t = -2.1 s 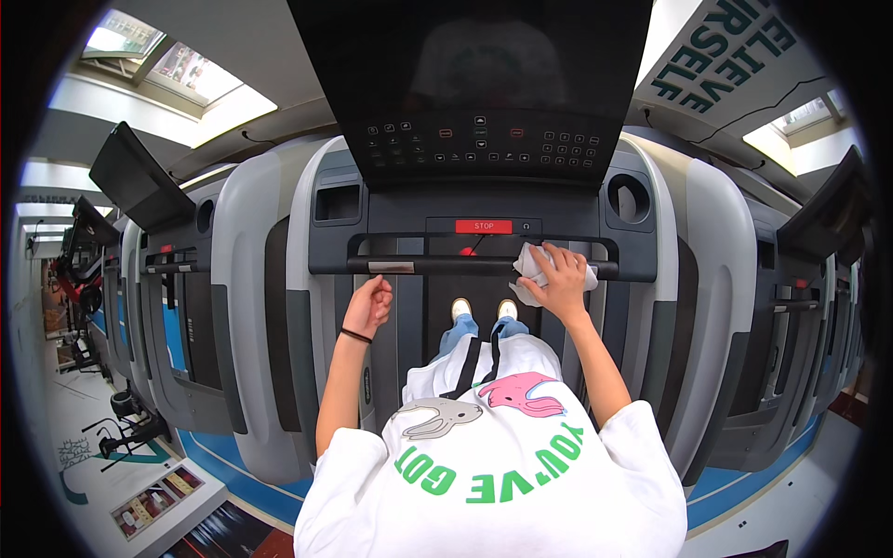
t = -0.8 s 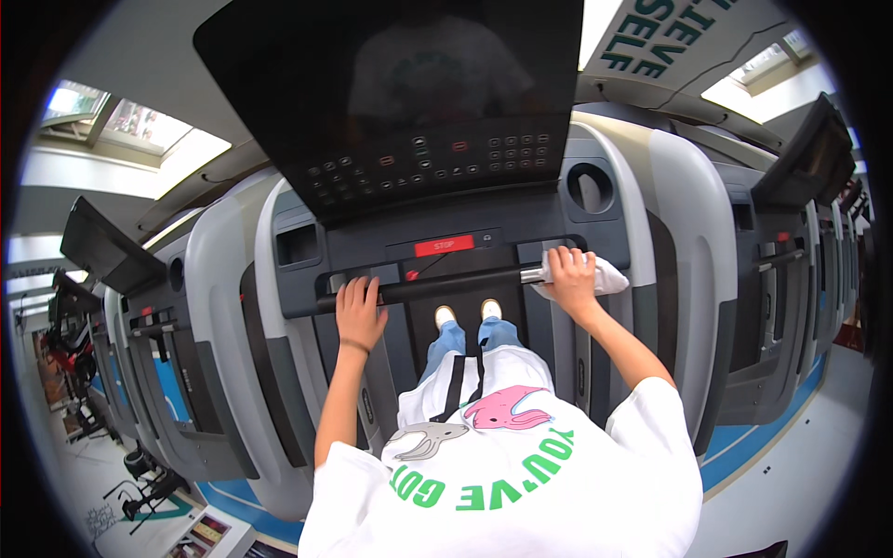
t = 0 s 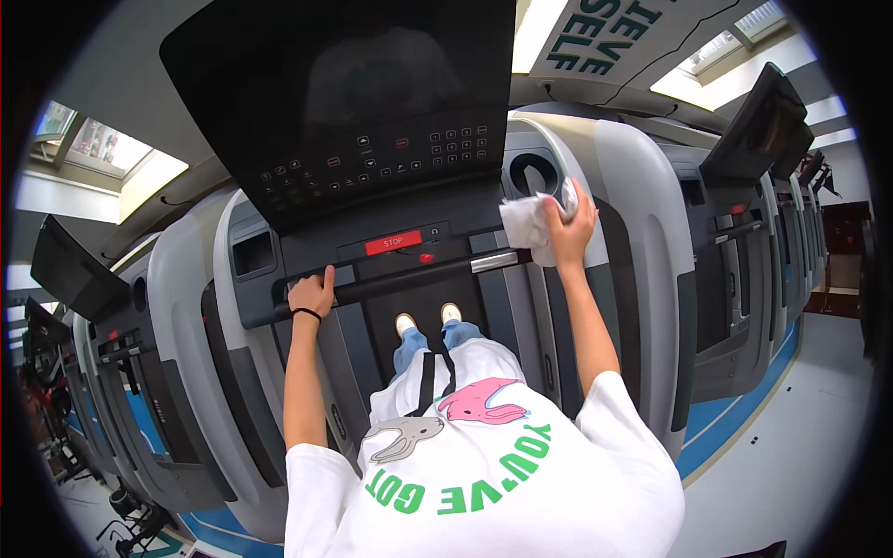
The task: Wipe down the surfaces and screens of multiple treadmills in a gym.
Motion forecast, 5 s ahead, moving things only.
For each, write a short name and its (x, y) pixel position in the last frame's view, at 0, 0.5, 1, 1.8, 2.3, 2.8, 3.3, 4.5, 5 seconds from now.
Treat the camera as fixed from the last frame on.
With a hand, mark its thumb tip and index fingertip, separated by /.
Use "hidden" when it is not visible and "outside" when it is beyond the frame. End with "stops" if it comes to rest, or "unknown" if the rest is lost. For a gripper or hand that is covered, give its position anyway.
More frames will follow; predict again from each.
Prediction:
white cleaning cloth: (539, 223) (479, 209) (311, 258) (284, 177) (342, 129) outside (440, 31) (254, 237) (252, 307)
left hand: (334, 268)/(326, 290) (343, 293)/(325, 304) (321, 295)/(320, 294) (245, 178)/(264, 159) (237, 184)/(250, 168) (248, 178)/(263, 167) (247, 179)/(263, 167) (256, 366)/(248, 376) (246, 381)/(241, 372)
right hand: (547, 208)/(564, 192) (471, 218)/(503, 187) (313, 269)/(321, 234) (283, 191)/(265, 175) (347, 142)/(352, 115) outside (446, 48)/(434, 24) (244, 238)/(244, 219) (240, 308)/(236, 301)

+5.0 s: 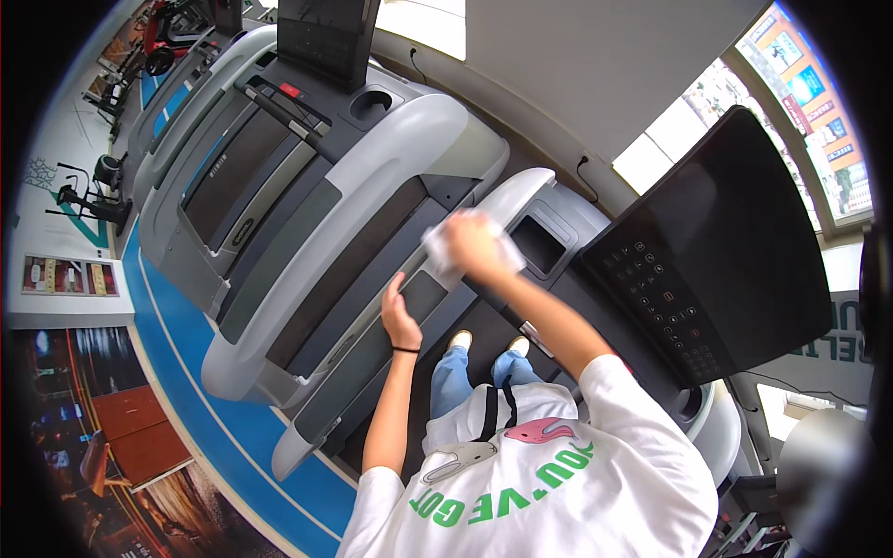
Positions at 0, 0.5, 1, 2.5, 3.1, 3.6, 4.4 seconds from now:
white cleaning cloth: (467, 248) (393, 346) (630, 425) (572, 532) outside outside (274, 491)
left hand: (403, 294)/(401, 277) (349, 358)/(355, 336) (507, 334)/(506, 341) (606, 355)/(631, 337) (604, 394)/(630, 379) outside (543, 550)/(552, 544)
right hand: (459, 236)/(461, 226) (373, 347)/(369, 333) (636, 429)/(647, 422) (582, 536)/(587, 539) outside outside (282, 499)/(279, 488)

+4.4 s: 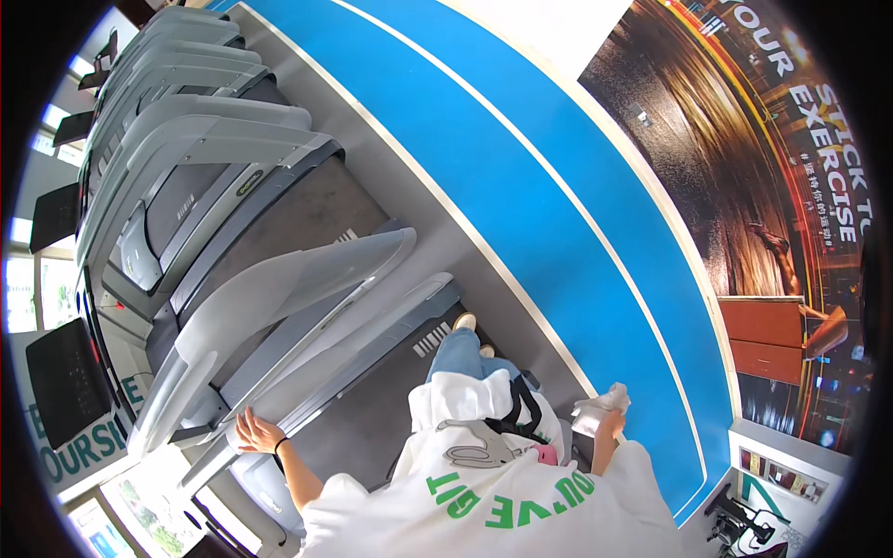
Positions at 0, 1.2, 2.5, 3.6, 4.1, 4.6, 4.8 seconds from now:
white cleaning cloth: (600, 412) (614, 338) (470, 237) (480, 245) (525, 297) (561, 341) (565, 440)
left hand: (251, 415)/(245, 406) (265, 402)/(279, 437) (612, 368)/(616, 370) (577, 363)/(575, 357) (627, 338)/(627, 341) (655, 330)/(657, 325) (649, 366)/(650, 360)
right hand: (596, 400)/(594, 406) (623, 323)/(623, 330) (460, 227)/(460, 220) (470, 239)/(467, 232) (544, 216)/(542, 214) (561, 343)/(551, 333) (565, 441)/(552, 435)

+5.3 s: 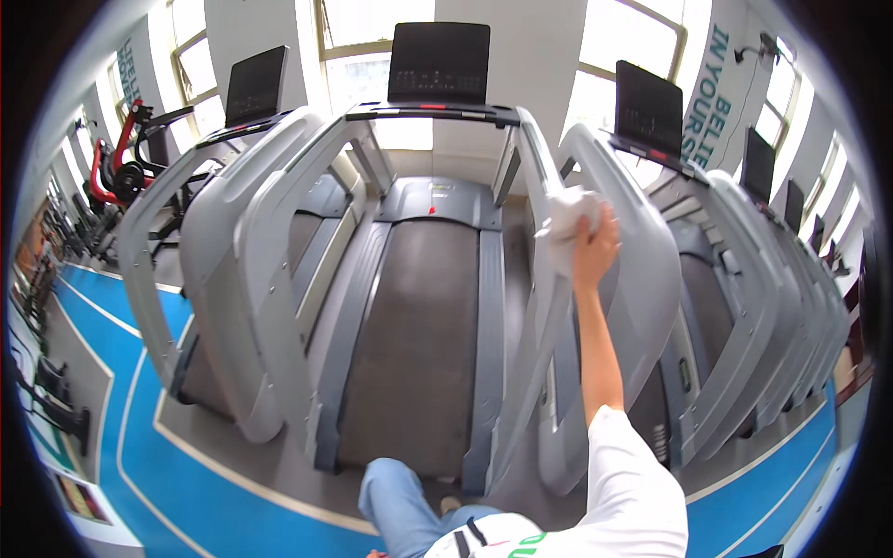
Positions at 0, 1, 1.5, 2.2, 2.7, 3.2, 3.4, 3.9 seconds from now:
white cleaning cloth: (569, 227) (560, 223) (525, 165) (517, 134) (511, 151) (507, 182) (501, 180) (500, 186)
left hand: (393, 542)/(391, 545) (374, 122)/(399, 124) outside (511, 105)/(514, 104) (508, 136)/(503, 138) (505, 136)/(497, 137) stops
right hand: (590, 230)/(610, 215) (561, 214)/(583, 209) (525, 160)/(544, 161) (523, 129)/(532, 132) (516, 144)/(523, 151) (505, 175)/(510, 181) stops

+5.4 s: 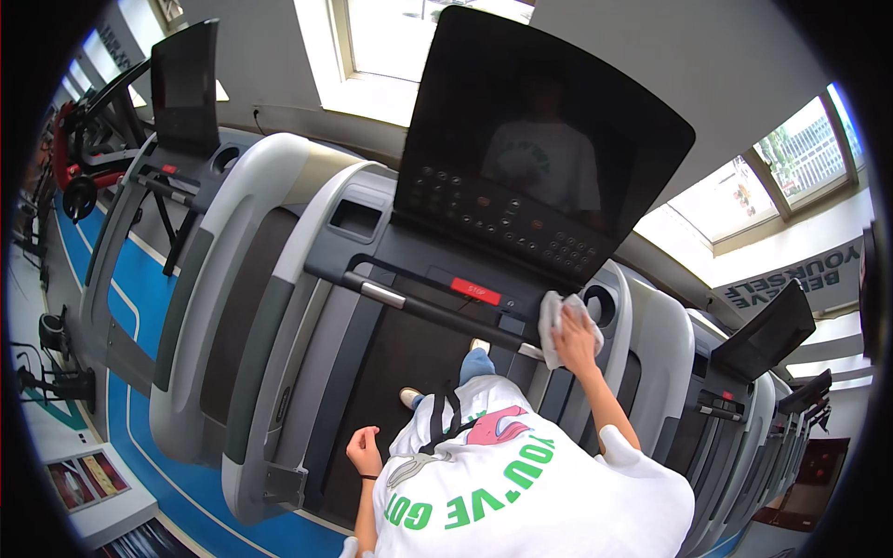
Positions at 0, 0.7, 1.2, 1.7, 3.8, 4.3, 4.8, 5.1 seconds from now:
white cleaning cloth: (567, 329) (380, 252) (367, 209) (406, 198) (248, 442) (254, 487) (323, 239) (369, 184)
left hand: (369, 427)/(373, 427) (285, 369)/(257, 362) (289, 388)/(262, 379) (292, 407)/(263, 391) (290, 545)/outside (305, 552)/outside (260, 403)/(252, 397) (272, 364)/(266, 364)
right hand: (558, 329)/(562, 308) (364, 248)/(368, 225) (360, 188)/(370, 180) (404, 182)/(411, 190) (253, 459)/(241, 457) (259, 509)/(248, 501) (305, 243)/(309, 230) (347, 180)/(358, 179)

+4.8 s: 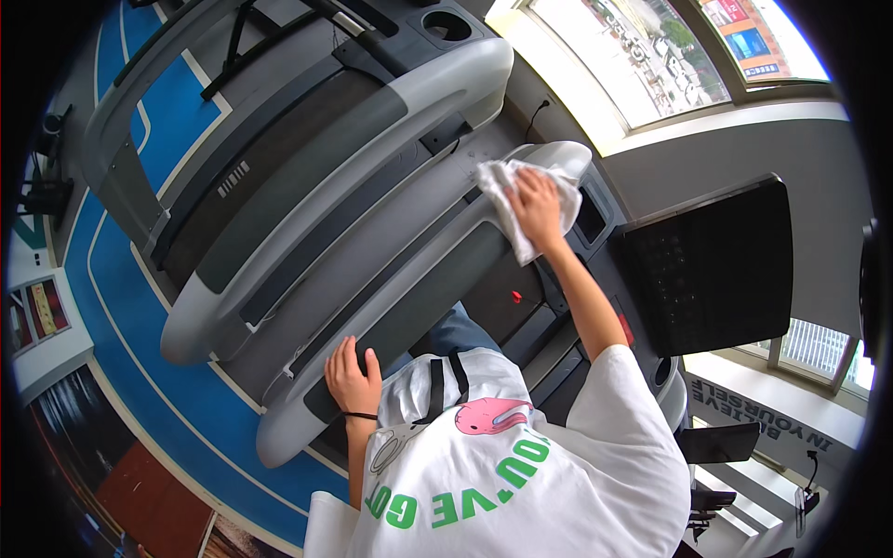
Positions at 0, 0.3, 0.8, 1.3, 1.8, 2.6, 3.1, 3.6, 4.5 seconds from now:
white cleaning cloth: (527, 204) (563, 163) (543, 164) (524, 172) (367, 309) (326, 385) (628, 333) (569, 246) (539, 236)
left hand: (368, 353)/(352, 339) (402, 311)/(385, 303) (397, 321)/(381, 319) (401, 319)/(385, 317) (436, 328)/(427, 334) (342, 454)/(343, 459) (424, 278)/(400, 251) (429, 288)/(403, 259) (424, 296)/(394, 265)
right hand: (505, 194)/(511, 181) (547, 144)/(550, 147) (525, 159)/(526, 162) (500, 180)/(503, 181) (352, 327)/(343, 319) (320, 416)/(304, 400) (609, 333)/(622, 318) (543, 231)/(545, 210) (506, 248)/(539, 210)

